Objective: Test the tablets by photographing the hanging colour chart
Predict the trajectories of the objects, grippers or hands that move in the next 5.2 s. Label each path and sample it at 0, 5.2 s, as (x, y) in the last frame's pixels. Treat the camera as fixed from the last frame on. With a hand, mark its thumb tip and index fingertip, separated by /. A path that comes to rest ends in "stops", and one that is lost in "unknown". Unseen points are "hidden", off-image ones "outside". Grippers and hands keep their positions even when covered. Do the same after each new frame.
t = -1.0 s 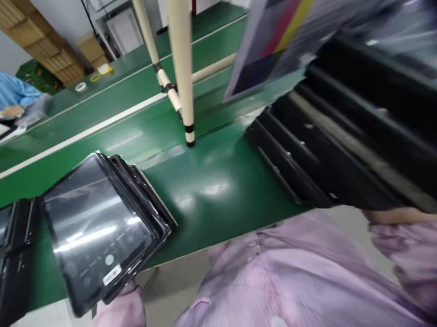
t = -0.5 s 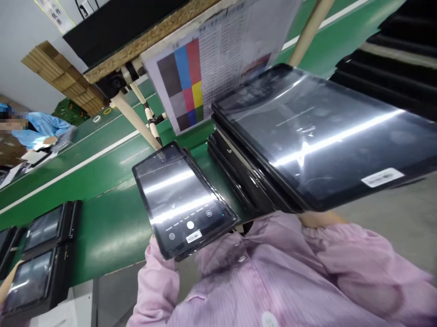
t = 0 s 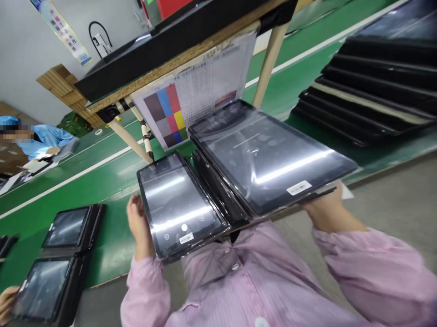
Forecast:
black tablet with barcode label: (176, 204) (167, 196)
black tablet with barcode label: (266, 154) (257, 160)
stack of tablets in black trays: (195, 209) (202, 198)
stack of tablets in black trays: (229, 191) (229, 201)
left hand: (137, 195)/(136, 189) (266, 216)/(272, 181)

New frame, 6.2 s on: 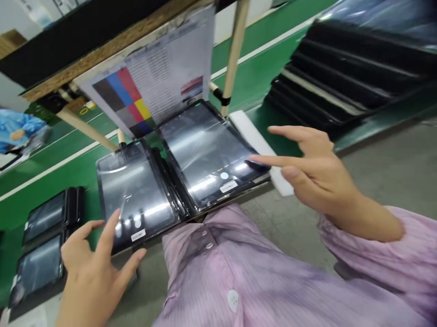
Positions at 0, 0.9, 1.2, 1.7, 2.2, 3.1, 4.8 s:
black tablet with barcode label: (133, 195) (126, 189) (117, 184) (155, 156) (154, 150) (151, 182) (118, 219)
right hand: (282, 163)/(256, 155) (256, 173)/(229, 167) (183, 212)/(164, 175) (221, 169)/(192, 169) (220, 175)/(194, 177) (214, 185)/(177, 173) (240, 116)/(219, 117)

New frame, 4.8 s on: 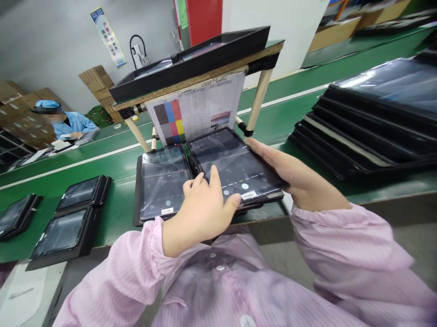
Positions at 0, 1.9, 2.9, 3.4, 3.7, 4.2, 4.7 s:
black tablet with barcode label: (232, 168) (196, 157) (193, 156) (219, 187) (236, 188) (248, 171) (235, 174)
left hand: (237, 190)/(214, 165) (213, 217)/(151, 185) (209, 217)/(152, 189) (165, 195)/(162, 176) (186, 191)/(179, 172) (220, 153)/(231, 162) unknown

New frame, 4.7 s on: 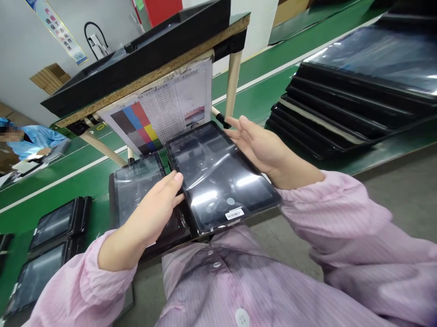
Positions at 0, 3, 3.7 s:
black tablet with barcode label: (139, 189) (147, 200) (129, 213)
black tablet with barcode label: (218, 177) (210, 162) (210, 162)
right hand: (241, 113)/(214, 123) (144, 168)/(145, 174) (152, 189)/(159, 169)

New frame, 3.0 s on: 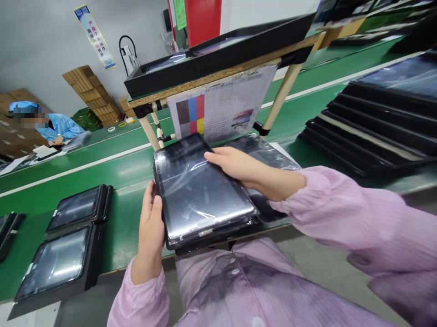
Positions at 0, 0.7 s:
left hand: (158, 194)/(151, 182) (181, 189)/(159, 174)
right hand: (204, 154)/(202, 162) (235, 170)/(225, 156)

